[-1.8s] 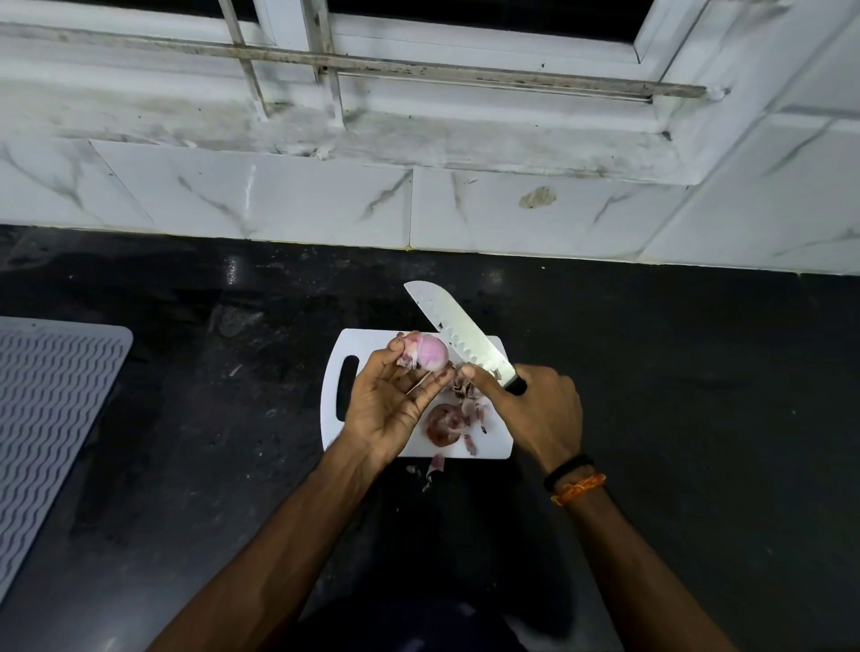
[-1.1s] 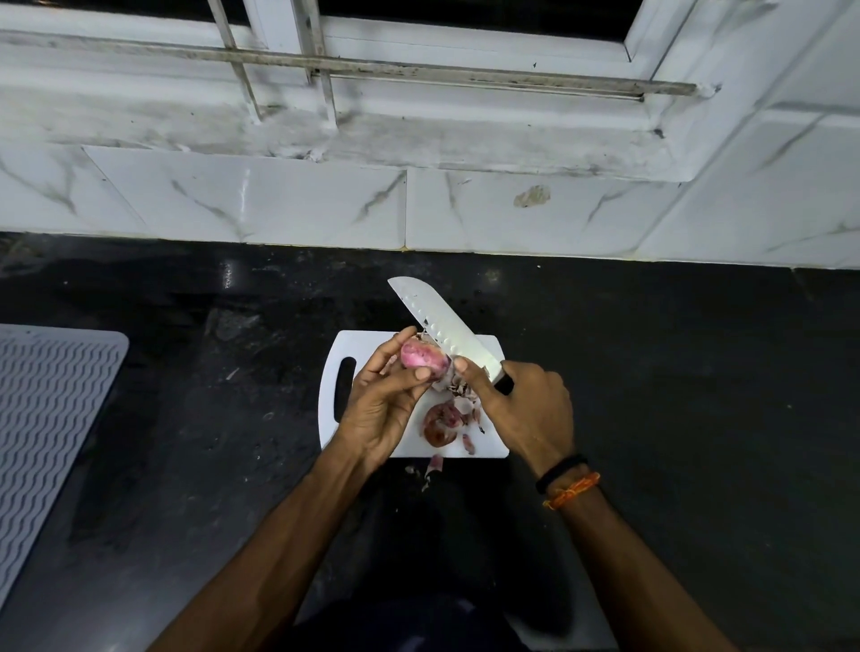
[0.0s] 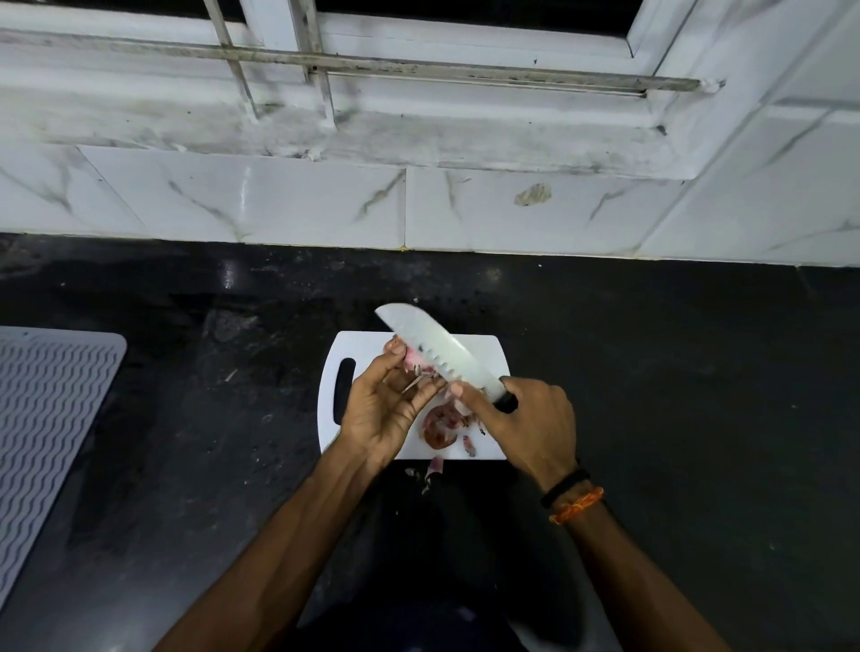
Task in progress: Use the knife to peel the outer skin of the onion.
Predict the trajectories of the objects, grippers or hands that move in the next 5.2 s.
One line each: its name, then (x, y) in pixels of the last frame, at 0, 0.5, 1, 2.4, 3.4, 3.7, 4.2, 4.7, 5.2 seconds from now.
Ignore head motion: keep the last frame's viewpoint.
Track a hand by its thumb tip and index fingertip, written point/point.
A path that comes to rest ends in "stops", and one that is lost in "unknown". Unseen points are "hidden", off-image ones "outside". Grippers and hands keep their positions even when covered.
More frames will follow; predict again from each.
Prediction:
black-handled kitchen knife: (447, 355) (454, 340) (441, 341) (444, 336) (467, 338) (469, 335) (456, 332) stops
left hand: (411, 353)/(421, 344) (420, 361)/(426, 340) (422, 358)/(427, 347) (416, 354)/(417, 346) (411, 348)/(416, 345) (414, 350)/(421, 341) (429, 358)/(424, 333) (429, 357)/(426, 332) (417, 348)/(420, 333)
right hand: (455, 387)/(497, 422) (463, 368)/(500, 412) (447, 370)/(490, 410) (446, 372)/(482, 396) (472, 367)/(501, 397) (474, 361)/(510, 397) (472, 353)/(495, 401) (445, 364)/(481, 394) (452, 366)/(486, 408)

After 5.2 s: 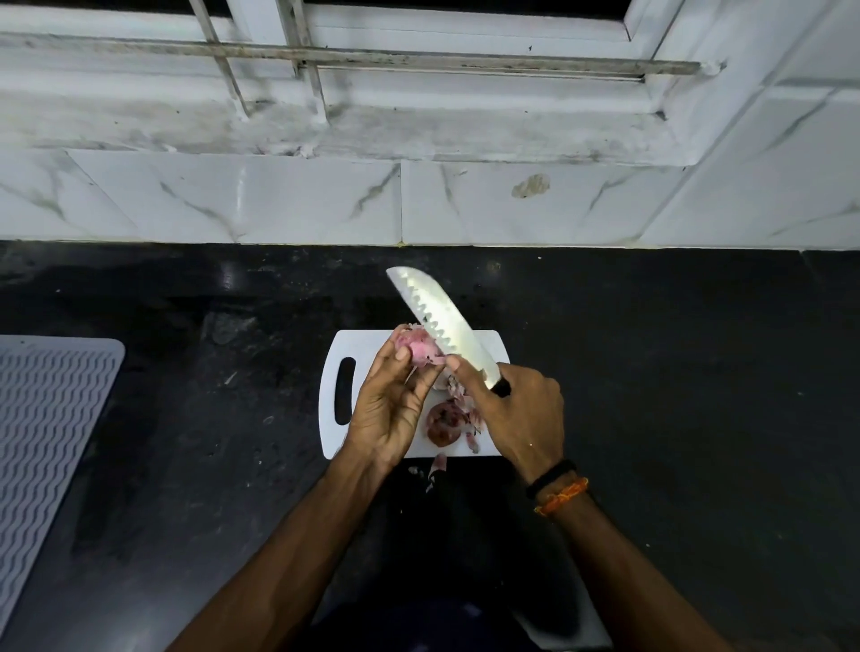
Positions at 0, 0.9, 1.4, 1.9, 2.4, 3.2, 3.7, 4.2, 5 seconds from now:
black-handled kitchen knife: (450, 329) (448, 324) (456, 340) (461, 331) (453, 334) (454, 328) (439, 347) (476, 332) (474, 330)
pink peeled onion: (418, 347) (422, 354) (416, 341) (429, 354) (425, 358) (437, 365) (430, 368) (423, 351) (419, 351)
left hand: (416, 347)/(419, 331) (426, 356)/(421, 345) (407, 346)/(417, 339) (435, 372)/(421, 332) (439, 378)/(425, 333) (422, 349)/(432, 336) (419, 360)/(425, 347) (403, 347)/(415, 338) (400, 347)/(413, 343)
right hand: (452, 365)/(488, 406) (447, 358)/(492, 398) (456, 374)/(487, 408) (470, 362)/(498, 397) (461, 368)/(503, 402) (461, 358)/(500, 397) (450, 383)/(497, 413) (482, 365)/(521, 406) (482, 363)/(503, 390)

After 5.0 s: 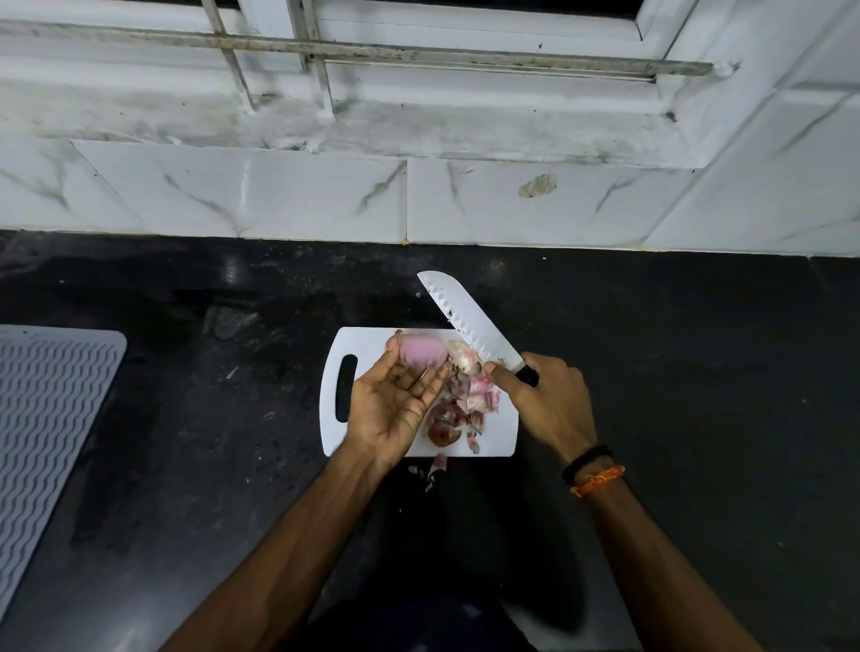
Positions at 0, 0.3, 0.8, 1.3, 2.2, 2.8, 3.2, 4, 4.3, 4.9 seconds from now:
black-handled kitchen knife: (478, 329) (467, 333) (471, 325) (469, 328) (443, 336) stops
pink peeled onion: (422, 350) (420, 358) (416, 362) (421, 362) (422, 367) (419, 367) (420, 368) (424, 368) stops
left hand: (403, 345)/(416, 342) (402, 354)/(415, 343) (408, 353)/(419, 336) (413, 352)/(424, 338) (414, 359)/(423, 335) (412, 359)/(419, 335) (411, 360)/(419, 338) (413, 355)/(425, 340) stops
right hand: (485, 363)/(506, 391) (486, 354)/(506, 395) (493, 379)/(505, 386) (476, 372)/(491, 371) (474, 364)/(473, 393) (469, 362)/(479, 397) (474, 359)/(492, 396) (456, 362)/(485, 406) (472, 352)/(489, 402) (453, 368)/(496, 406)

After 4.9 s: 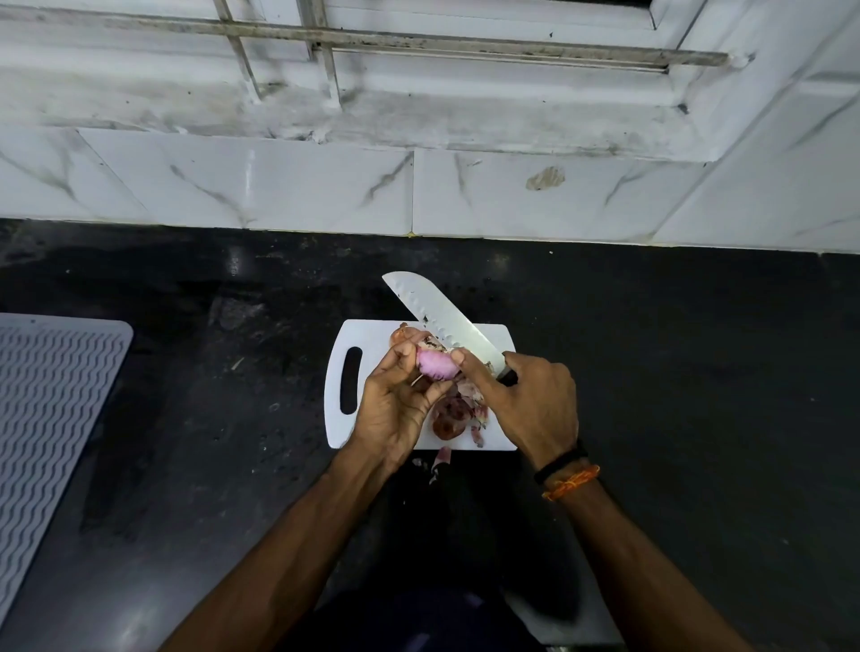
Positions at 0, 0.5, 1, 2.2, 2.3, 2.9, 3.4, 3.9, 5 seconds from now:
black-handled kitchen knife: (453, 325) (446, 343) (479, 333) (459, 328) (465, 323) (497, 332) (477, 340) (465, 331) (463, 333)
pink peeled onion: (435, 362) (431, 358) (436, 342) (437, 350) (442, 350) (438, 346) (438, 355) stops
left hand: (413, 347)/(425, 337) (426, 347)/(437, 341) (418, 337)/(427, 334) (435, 349)/(436, 335) (437, 349)/(438, 338) (434, 343)/(436, 334) (449, 364)/(434, 338) (450, 367)/(437, 339) (453, 364)/(443, 337)
right hand: (459, 361)/(502, 400) (458, 372)/(481, 381) (479, 369)/(516, 401) (461, 367)/(503, 395) (467, 359)/(504, 396) (494, 362)/(526, 413) (494, 355)/(518, 405) (488, 354)/(508, 406) (491, 353)/(518, 403)

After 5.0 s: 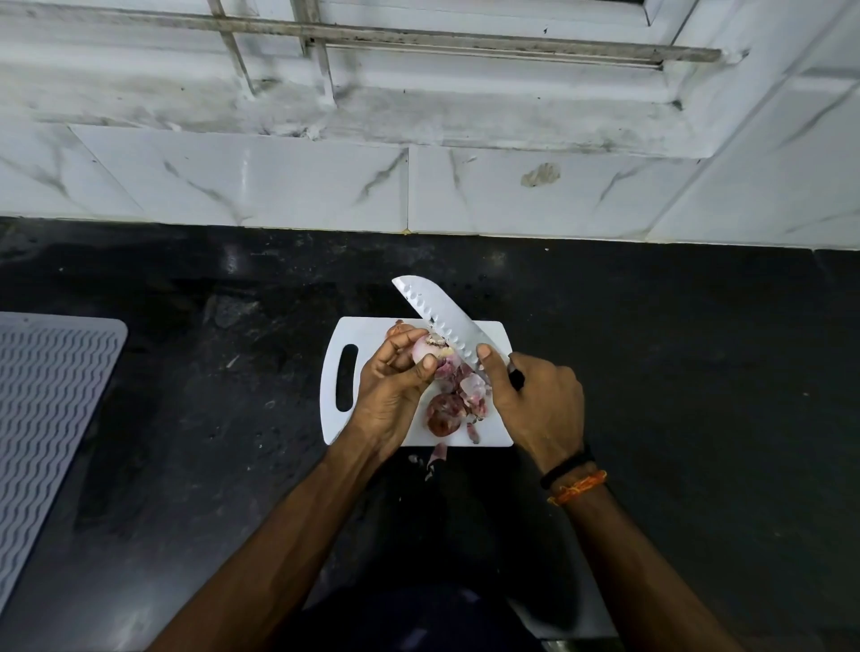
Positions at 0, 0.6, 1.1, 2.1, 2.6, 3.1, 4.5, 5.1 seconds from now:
black-handled kitchen knife: (458, 329) (455, 331) (450, 340) (466, 326) (470, 319) (469, 315) (453, 320) (452, 322)
left hand: (447, 360)/(438, 333) (436, 356)/(430, 342) (427, 349)/(426, 340) (433, 343)/(431, 327) (427, 347)/(423, 326) (429, 350)/(421, 328) (427, 351)/(422, 332) (430, 350)/(425, 337)
right hand: (485, 348)/(512, 398) (462, 355)/(503, 398) (458, 371)/(501, 403) (474, 358)/(509, 394) (478, 349)/(506, 391) (481, 342)/(497, 390) (473, 344)/(505, 389) (460, 354)/(498, 386)

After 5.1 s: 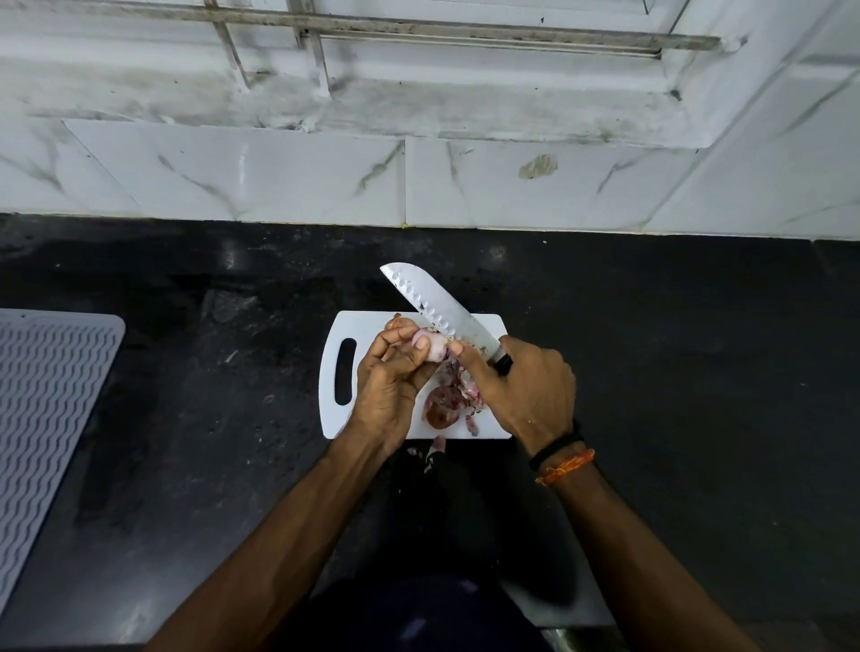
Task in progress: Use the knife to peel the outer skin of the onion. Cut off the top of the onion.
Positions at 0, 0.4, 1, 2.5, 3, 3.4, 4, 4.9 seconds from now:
black-handled kitchen knife: (449, 315) (459, 316) (445, 342) (478, 316) (468, 310) (480, 316) (453, 409) (468, 372)
pink peeled onion: (430, 345) (439, 353) (426, 349) (436, 344) (436, 345) (431, 339) (381, 332) (415, 370)
pile of onion peels: (453, 395) (453, 395) (453, 395) (453, 395) (453, 395) (453, 395) (457, 392) (472, 372)
left hand: (427, 343)/(423, 331) (434, 350)/(434, 339) (419, 340)/(427, 333) (436, 364)/(422, 317) (443, 376)/(439, 316) (444, 368)/(430, 315) (387, 348)/(377, 312) (438, 399)/(411, 344)
right hand: (457, 346)/(496, 378) (465, 342)/(502, 381) (456, 371)/(506, 406) (484, 352)/(489, 376) (489, 348)/(492, 383) (475, 370)/(490, 371) (466, 466)/(465, 473) (474, 415)/(477, 414)

